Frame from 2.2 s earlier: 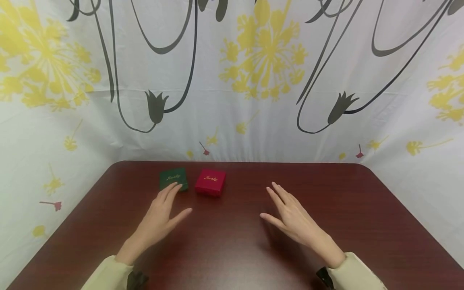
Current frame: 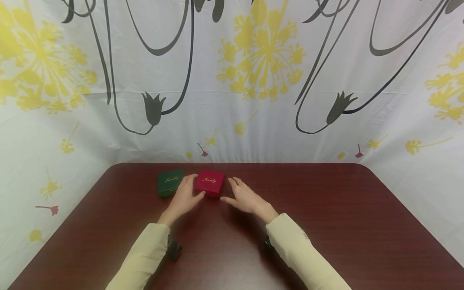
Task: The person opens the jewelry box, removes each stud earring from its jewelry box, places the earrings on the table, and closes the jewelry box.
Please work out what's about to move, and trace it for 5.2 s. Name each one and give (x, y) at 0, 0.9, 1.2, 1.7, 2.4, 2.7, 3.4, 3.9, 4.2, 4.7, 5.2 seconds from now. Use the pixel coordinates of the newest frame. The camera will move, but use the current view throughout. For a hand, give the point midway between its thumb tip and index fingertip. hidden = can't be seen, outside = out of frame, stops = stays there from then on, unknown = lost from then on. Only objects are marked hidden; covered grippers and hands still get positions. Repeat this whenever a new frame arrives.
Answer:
red jewelry box lid with gold lettering: (210, 182) (210, 181) (211, 182) (210, 182) (213, 184) (217, 187) (224, 193) (229, 201) (232, 205) (238, 212) (244, 216)
red jewelry box base with black lining: (210, 195) (210, 194) (211, 195) (210, 195) (213, 197) (216, 200) (223, 208) (228, 215) (231, 220) (237, 228) (245, 234)
left hand: (205, 184) (208, 184) (210, 186) (210, 187) (213, 189) (215, 191) (222, 196) (227, 203) (229, 207) (235, 214) (242, 221)
right hand: (230, 189) (224, 186) (222, 187) (219, 189) (223, 191) (227, 193) (234, 197) (239, 204) (242, 208) (248, 215) (254, 221)

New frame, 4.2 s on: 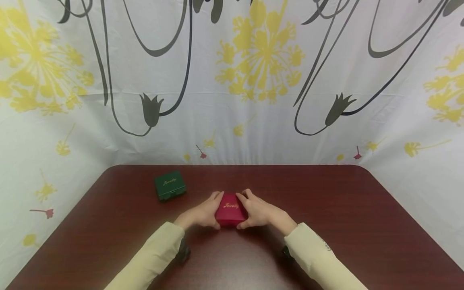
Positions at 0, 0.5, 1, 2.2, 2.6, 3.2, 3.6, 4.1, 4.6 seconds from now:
red jewelry box lid with gold lettering: (231, 208) (237, 214) (243, 219) (245, 225) (243, 226) stops
red jewelry box base with black lining: (230, 223) (236, 231) (243, 237) (245, 244) (242, 244) stops
left hand: (227, 209) (234, 216) (240, 224) (241, 230) stops
right hand: (241, 211) (247, 217) (253, 223) (253, 230) (246, 231) stops

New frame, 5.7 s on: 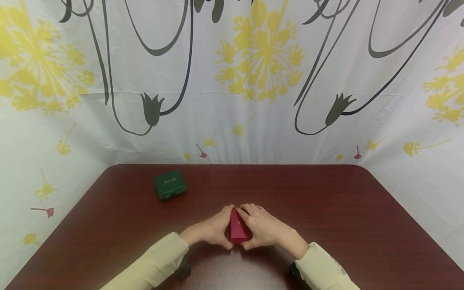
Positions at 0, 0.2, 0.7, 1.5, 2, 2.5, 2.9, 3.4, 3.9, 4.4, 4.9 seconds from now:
red jewelry box lid with gold lettering: (241, 225) (241, 225) (241, 225) (244, 224) (245, 224) (245, 223) (245, 223) (246, 222) (247, 221) (249, 209) (251, 198)
right hand: (243, 227) (243, 227) (243, 227) (253, 227) (253, 227) (253, 226) (254, 226) (253, 226) (255, 224) (257, 214) (259, 201)

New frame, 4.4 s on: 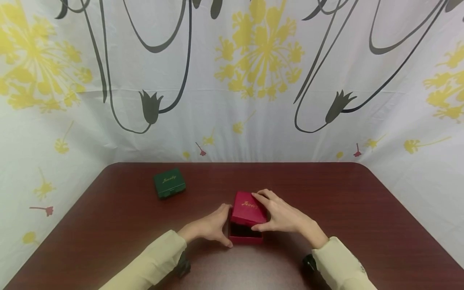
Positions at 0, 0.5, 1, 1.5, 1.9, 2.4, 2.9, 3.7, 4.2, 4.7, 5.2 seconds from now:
red jewelry box lid with gold lettering: (249, 207) (251, 196) (252, 192) (251, 190) (252, 190) stops
right hand: (256, 212) (259, 199) (260, 195) (259, 192) (260, 192) (261, 193) (262, 194) (266, 192) (264, 197) (259, 208) (257, 217)

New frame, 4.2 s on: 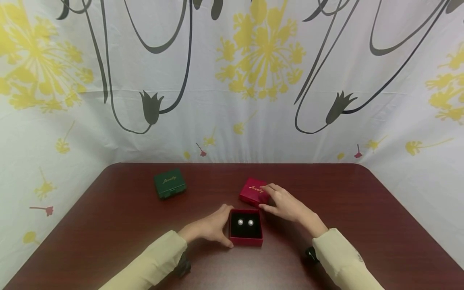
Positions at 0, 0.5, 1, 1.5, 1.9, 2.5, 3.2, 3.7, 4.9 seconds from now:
pearl stud earring: (250, 222) (250, 222) (250, 222) (250, 222) (250, 222) (250, 222) (251, 223) (252, 222) (270, 210)
right hand: (264, 198) (260, 209) (257, 218) (256, 224) (254, 226) (253, 227) (254, 226) (254, 224) (272, 213)

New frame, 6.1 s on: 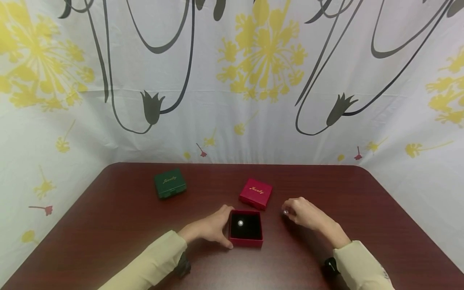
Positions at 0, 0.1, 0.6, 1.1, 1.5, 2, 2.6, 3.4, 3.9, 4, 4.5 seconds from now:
right hand: (289, 213) (289, 214) (289, 216) (290, 216) (289, 216) (288, 217) (278, 213) (258, 216) (251, 221) (249, 221) (243, 224)

